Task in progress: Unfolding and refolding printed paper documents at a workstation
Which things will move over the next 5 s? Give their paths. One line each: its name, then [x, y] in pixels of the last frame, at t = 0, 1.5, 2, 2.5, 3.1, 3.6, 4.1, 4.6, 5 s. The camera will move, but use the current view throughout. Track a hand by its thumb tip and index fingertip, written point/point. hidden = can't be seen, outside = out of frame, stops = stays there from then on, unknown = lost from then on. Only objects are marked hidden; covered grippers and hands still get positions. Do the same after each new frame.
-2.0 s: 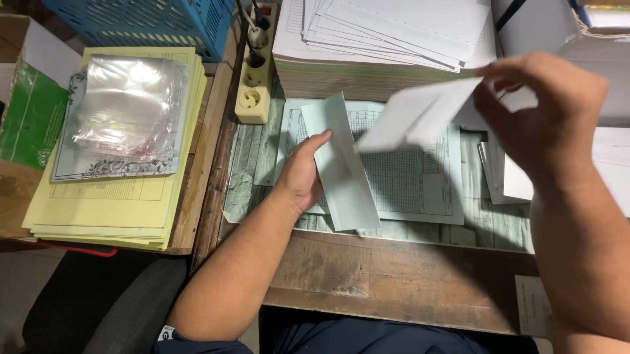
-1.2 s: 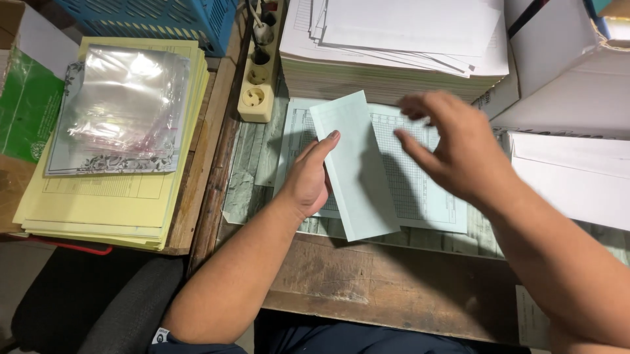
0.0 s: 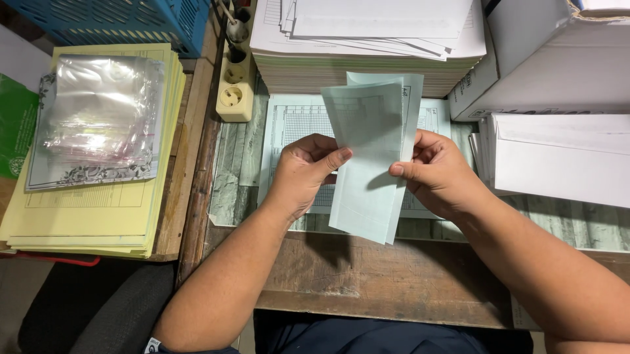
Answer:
pale blue printed form: [372, 159] [366, 139] [363, 155] [364, 151] [365, 154] [366, 154] [361, 156] stops
left hand: [348, 149]/[341, 148] [290, 130]/[290, 135] [284, 149]/[265, 106] [372, 184]/[371, 141] [365, 186]/[367, 149] [385, 205]/[387, 153] [388, 200]/[359, 146] [331, 157]/[314, 123] [373, 167]/[355, 125]
right hand: [379, 167]/[392, 153] [448, 142]/[469, 89] [446, 151]/[431, 132] [390, 162]/[385, 123] [397, 166]/[394, 133] [377, 170]/[379, 132] stops

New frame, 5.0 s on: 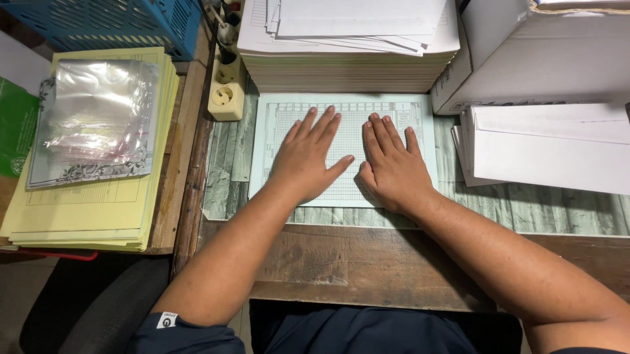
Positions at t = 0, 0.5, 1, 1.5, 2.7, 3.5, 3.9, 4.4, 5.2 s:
left hand: [354, 157]/[338, 119] [308, 136]/[290, 110] [329, 144]/[295, 105] [328, 141]/[294, 104] [339, 142]/[315, 100] [307, 138]/[292, 109] [357, 159]/[352, 120] [299, 135]/[278, 113] [342, 173]/[303, 109]
right hand: [364, 164]/[366, 127] [361, 160]/[376, 121] [355, 152]/[363, 120] [362, 148]/[371, 115] [363, 146]/[372, 113] [357, 154]/[369, 118] [360, 154]/[370, 118] [363, 153]/[379, 116] [354, 157]/[360, 120]

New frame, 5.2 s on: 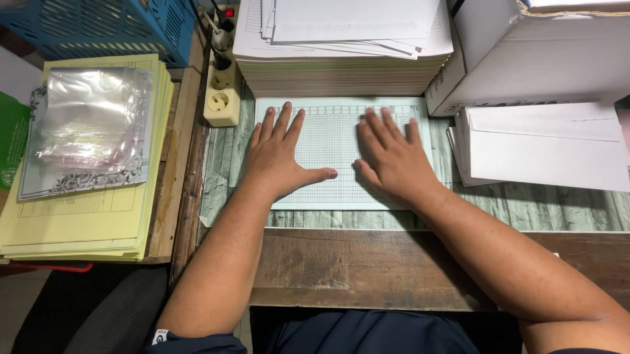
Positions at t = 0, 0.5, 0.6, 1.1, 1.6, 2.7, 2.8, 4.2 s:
white envelope: [546, 145] [546, 145] [546, 145] [546, 145] [551, 140] [435, 141] [404, 147] [339, 131]
left hand: [340, 176]/[299, 113] [340, 178]/[294, 113] [340, 178]/[282, 111] [320, 131]/[260, 81] [330, 142]/[308, 98] [363, 211]/[370, 150] [365, 200]/[369, 172] [330, 165]/[341, 161]
right hand: [352, 160]/[356, 123] [354, 170]/[391, 121] [358, 170]/[402, 122] [474, 144]/[466, 141] [500, 139]/[494, 121] [462, 129]/[463, 105] [438, 128]/[436, 113] [391, 124]/[404, 106]

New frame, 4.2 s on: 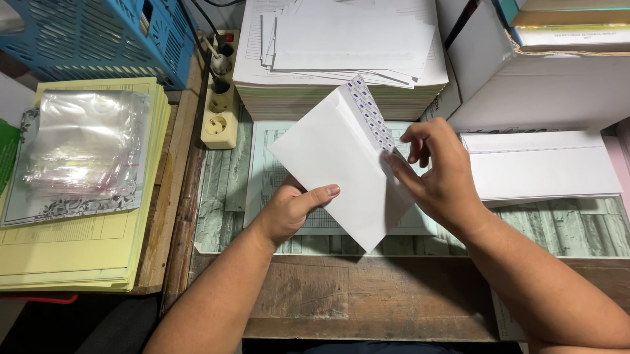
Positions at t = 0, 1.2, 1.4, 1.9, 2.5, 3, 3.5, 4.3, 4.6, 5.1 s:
white envelope: [345, 167] [346, 169] [336, 158] [364, 198] [360, 183] [407, 139] [345, 36] stops
pale blue printed form: hidden [393, 146] [438, 104] [359, 167] [322, 168] [324, 174] [309, 171] [335, 181] [336, 183] [338, 177]
left hand: [332, 194]/[342, 189] [332, 168]/[329, 153] [312, 155]/[259, 118] [338, 180]/[353, 177] [313, 161]/[326, 147] [306, 160]/[318, 168] [313, 168]/[317, 173] [376, 206]/[341, 172] [355, 202]/[337, 169] [328, 190]/[342, 160]
right hand: [392, 154]/[406, 137] [400, 159]/[404, 147] [457, 115]/[456, 101] [374, 183]/[367, 162] [387, 168]/[369, 168] [445, 103]/[447, 90] [343, 77]/[341, 65] [356, 175]/[352, 165] [351, 181]/[349, 174] [372, 165]/[371, 163]

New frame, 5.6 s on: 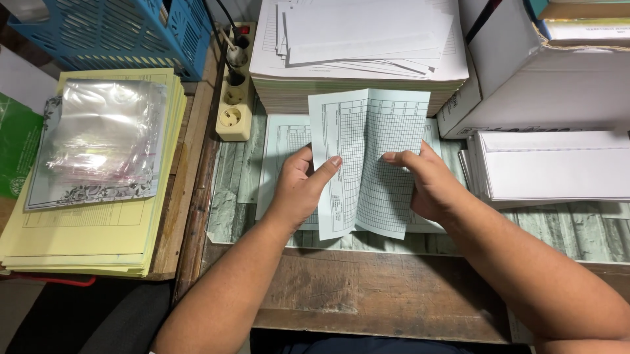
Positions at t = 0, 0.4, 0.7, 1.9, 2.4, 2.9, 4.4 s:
pale blue printed form: [365, 164] [369, 165] [364, 156] [357, 174] [357, 173] [355, 172] [354, 177]
left hand: [339, 155]/[339, 157] [329, 145]/[328, 143] [307, 136]/[307, 132] [288, 162]/[269, 121] [348, 173]/[348, 137] [364, 196]/[364, 159] [340, 176]/[305, 135]
right hand: [390, 160]/[387, 144] [409, 163]/[394, 144] [418, 135]/[413, 124] [430, 153]/[434, 113] [384, 163]/[373, 136] [375, 183]/[366, 149] [369, 180]/[380, 144]

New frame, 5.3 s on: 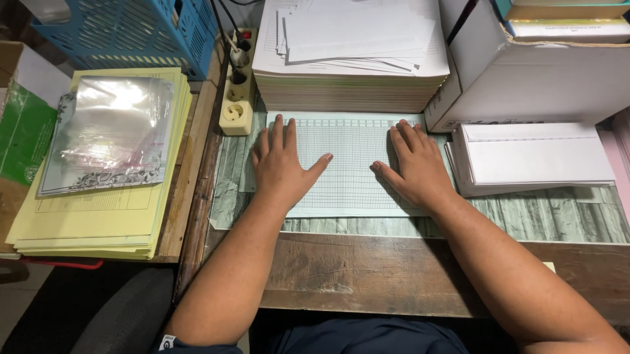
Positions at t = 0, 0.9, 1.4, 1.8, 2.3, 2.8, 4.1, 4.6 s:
pale blue printed form: [346, 164] [347, 158] [344, 165] [356, 163] [355, 163] [348, 151] stops
white envelope: [537, 153] [537, 153] [537, 153] [537, 153] [537, 153] [537, 153] [337, 152] [333, 144]
left hand: [331, 157]/[291, 123] [369, 183]/[362, 146] [310, 155]/[286, 129] [364, 190]/[361, 155] [305, 154]/[294, 129] [328, 157]/[332, 145] [336, 160]/[345, 163] [332, 152]/[342, 154]
right hand: [373, 162]/[391, 130] [362, 165]/[362, 136] [362, 173]/[364, 141] [363, 172]/[365, 139] [365, 173]/[366, 141] [510, 144]/[501, 115] [356, 156]/[357, 122] [385, 131]/[381, 127]

